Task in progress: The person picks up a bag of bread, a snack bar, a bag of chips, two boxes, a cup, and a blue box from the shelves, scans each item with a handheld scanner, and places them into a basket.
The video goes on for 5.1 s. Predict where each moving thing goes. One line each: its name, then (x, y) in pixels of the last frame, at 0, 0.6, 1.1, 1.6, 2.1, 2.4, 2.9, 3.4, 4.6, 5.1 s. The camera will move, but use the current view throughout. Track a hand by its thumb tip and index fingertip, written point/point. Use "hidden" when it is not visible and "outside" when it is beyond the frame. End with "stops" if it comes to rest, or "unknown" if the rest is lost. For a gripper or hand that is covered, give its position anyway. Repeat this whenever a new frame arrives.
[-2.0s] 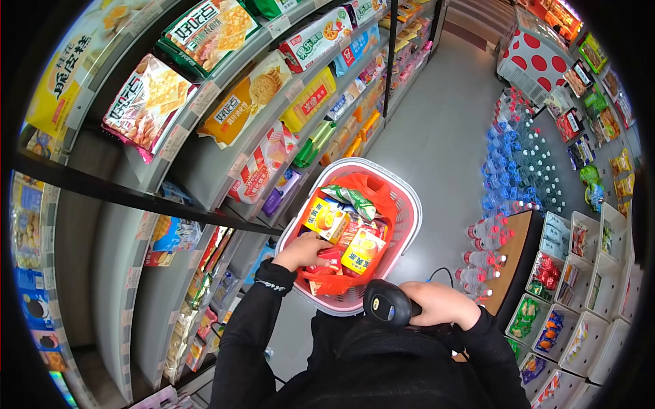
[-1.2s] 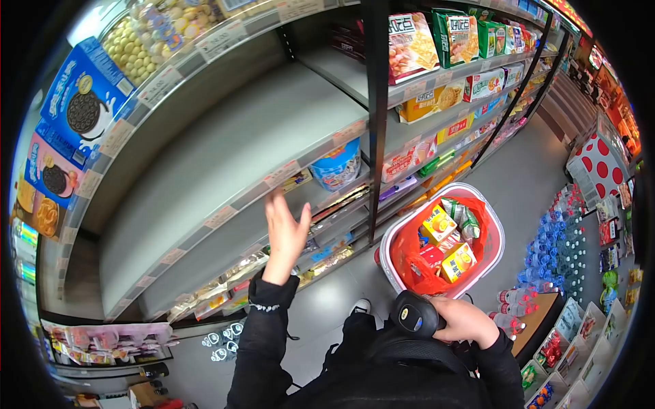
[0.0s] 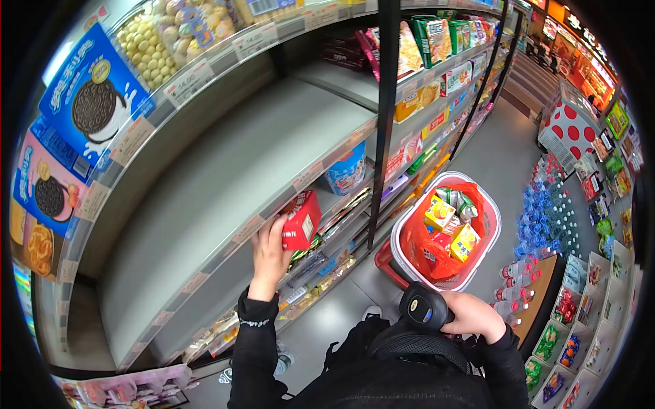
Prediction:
black handheld barcode scanner: (424, 307) (417, 297) (428, 294) (441, 288) (488, 263) (502, 255) (513, 244) (515, 243) (510, 251) (509, 255)
red and cream pie box: (300, 220) (342, 266) (373, 254) (419, 243) (457, 228) (466, 226) (459, 205) (467, 202) (467, 230) (468, 224)
left hand: (293, 242)/(283, 215) (311, 267)/(336, 260) (349, 253)/(371, 251) (398, 242)/(416, 242) (441, 224)/(456, 226) (454, 223)/(461, 226) (456, 197)/(439, 195) (471, 213)/(461, 187) (466, 221)/(456, 213) (468, 218)/(449, 201)
right hand: (441, 326)/(435, 306) (430, 320)/(423, 296) (443, 318)/(435, 295) (461, 303)/(456, 289) (503, 277)/(497, 263) (517, 268)/(509, 257) (525, 257)/(516, 246) (526, 256)/(520, 247) (522, 263)/(517, 254) (520, 268)/(515, 258)

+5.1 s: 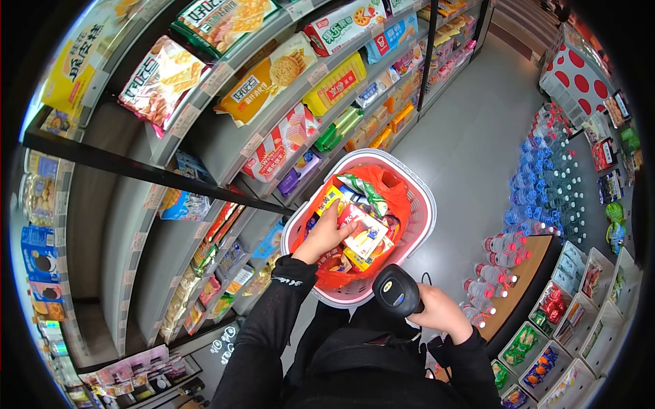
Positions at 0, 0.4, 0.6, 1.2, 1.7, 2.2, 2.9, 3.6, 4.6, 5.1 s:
black handheld barcode scanner: (396, 291) (363, 300) (333, 308) (308, 344) (279, 338) (228, 327) (267, 335) (345, 328) (376, 307) (375, 296)
red and cream pie box: hidden hidden hidden hidden hidden (140, 313) (171, 317) (258, 305) (303, 323) (314, 292)
left hand: (356, 226)/(337, 200) (255, 231)/(257, 219) (186, 242)/(180, 235) (167, 208)/(163, 202) (162, 233)/(165, 226) (161, 294)/(172, 286) (220, 283)/(242, 283) (284, 255)/(295, 241) (329, 275)/(321, 249) (333, 265)/(322, 240)
right hand: (408, 314)/(408, 296) (375, 328)/(372, 303) (345, 334)/(341, 310) (311, 369)/(314, 349) (285, 364)/(287, 343) (238, 351)/(234, 330) (277, 362)/(273, 335) (356, 356)/(351, 326) (388, 336)/(384, 308) (387, 326)/(382, 299)

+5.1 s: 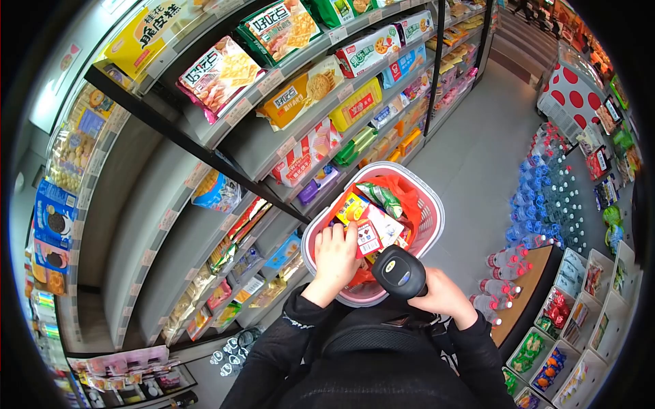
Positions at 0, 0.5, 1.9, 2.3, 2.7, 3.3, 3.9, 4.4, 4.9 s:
black handheld barcode scanner: (399, 272) (422, 260) (397, 185) (415, 160) (412, 158) (413, 160) (409, 164) (416, 161) (409, 170)
red and cream pie box: (362, 239) (331, 209) (361, 173) (381, 170) (383, 163) (383, 163) (383, 163) (383, 163) (382, 193)
left hand: (358, 252)/(351, 226) (321, 218)/(308, 212) (345, 184)/(348, 195) (372, 176)/(373, 189) (385, 174)/(384, 185) (375, 185)/(373, 195) (372, 184)/(364, 187) (387, 183)/(383, 193) (388, 189)/(376, 190)
right hand: (411, 299)/(405, 275) (430, 286)/(427, 268) (405, 201)/(400, 197) (418, 180)/(409, 176) (416, 177)/(410, 173) (416, 179)/(411, 175) (412, 184)/(408, 178) (415, 181)/(413, 176) (410, 188)/(409, 182)

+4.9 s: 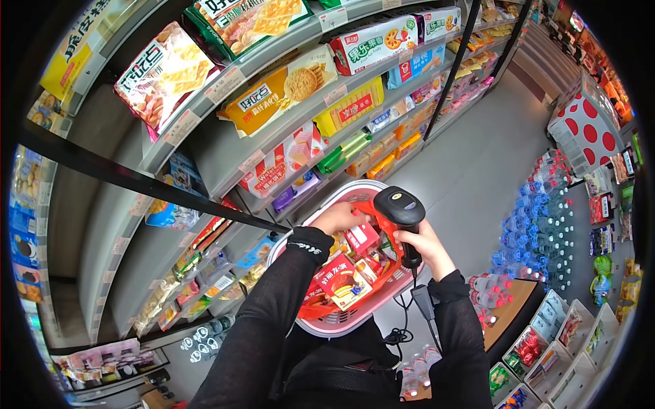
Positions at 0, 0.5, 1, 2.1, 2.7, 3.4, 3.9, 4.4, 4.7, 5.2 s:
black handheld barcode scanner: (399, 209) (417, 261) (310, 335) (259, 367) (221, 359) (307, 363) (391, 326) (403, 306) (421, 294) (386, 249)
blue snack cup with striped bottom: (172, 214) (172, 214) (172, 214) (152, 253) (190, 300) (248, 288) (288, 244) (296, 245) (283, 235) (291, 243)
left hand: (371, 221)/(357, 216) (322, 243)/(322, 227) (167, 249)/(151, 234) (139, 251)/(145, 235) (169, 289)/(189, 284) (220, 279)/(243, 271) (294, 263)/(276, 237) (288, 249)/(288, 239) (285, 245)/(271, 231) (293, 254)/(278, 238)
right hand: (396, 233)/(396, 222) (406, 289)/(411, 268) (305, 360)/(308, 331) (257, 386)/(257, 363) (231, 380)/(232, 367) (306, 384)/(315, 362) (389, 355)/(394, 335) (402, 335)/(406, 315) (417, 321)/(421, 305) (391, 273)/(387, 249)

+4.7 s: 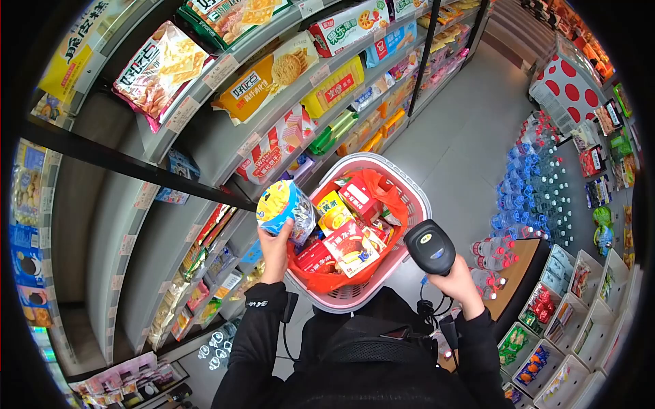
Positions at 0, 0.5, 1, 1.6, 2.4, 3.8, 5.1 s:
black handheld barcode scanner: (430, 247) (388, 209) (395, 190) (419, 165) (421, 164) (443, 223) (354, 318)
blue snack cup with striped bottom: (287, 212) (295, 217) (343, 210) (375, 199) (391, 200) (393, 229) (393, 229)
left hand: (290, 221)/(275, 211) (299, 227)/(282, 216) (339, 218)/(324, 208) (381, 210)/(355, 191) (385, 219)/(371, 194) (378, 218)/(387, 195) (179, 189)/(176, 180)
right hand: (430, 274)/(431, 258) (396, 232)/(389, 210) (400, 213)/(395, 199) (417, 188)/(409, 180) (419, 186)/(414, 178) (434, 249)/(436, 240) (346, 343)/(349, 316)

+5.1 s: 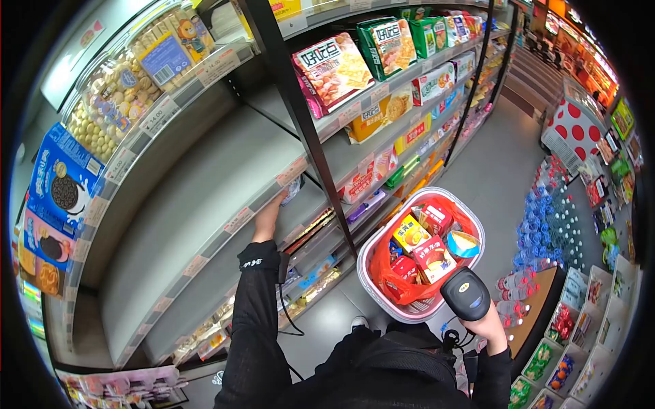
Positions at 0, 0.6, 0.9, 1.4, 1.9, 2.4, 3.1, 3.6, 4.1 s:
black handheld barcode scanner: (466, 294) (410, 307) (338, 328) (350, 334) (414, 313) (486, 276) (500, 259) (505, 264) (489, 268)
blue snack cup with striped bottom: (291, 189) (261, 243) (261, 275) (297, 284) (342, 273) (419, 244) (414, 233) (411, 227) (413, 226)
left hand: (285, 188)/(277, 181) (235, 236)/(251, 232) (237, 277)/(256, 266) (269, 284)/(291, 270) (321, 276)/(334, 267) (403, 234)/(413, 236) (399, 220)/(408, 231) (394, 221)/(400, 226) (399, 217)/(402, 221)
right hand: (459, 319)/(461, 294) (406, 333)/(407, 304) (352, 350)/(351, 327) (360, 355)/(361, 333) (418, 337)/(418, 310) (486, 299)/(486, 286) (500, 282)/(501, 267) (506, 285)/(506, 270) (493, 288)/(491, 272)

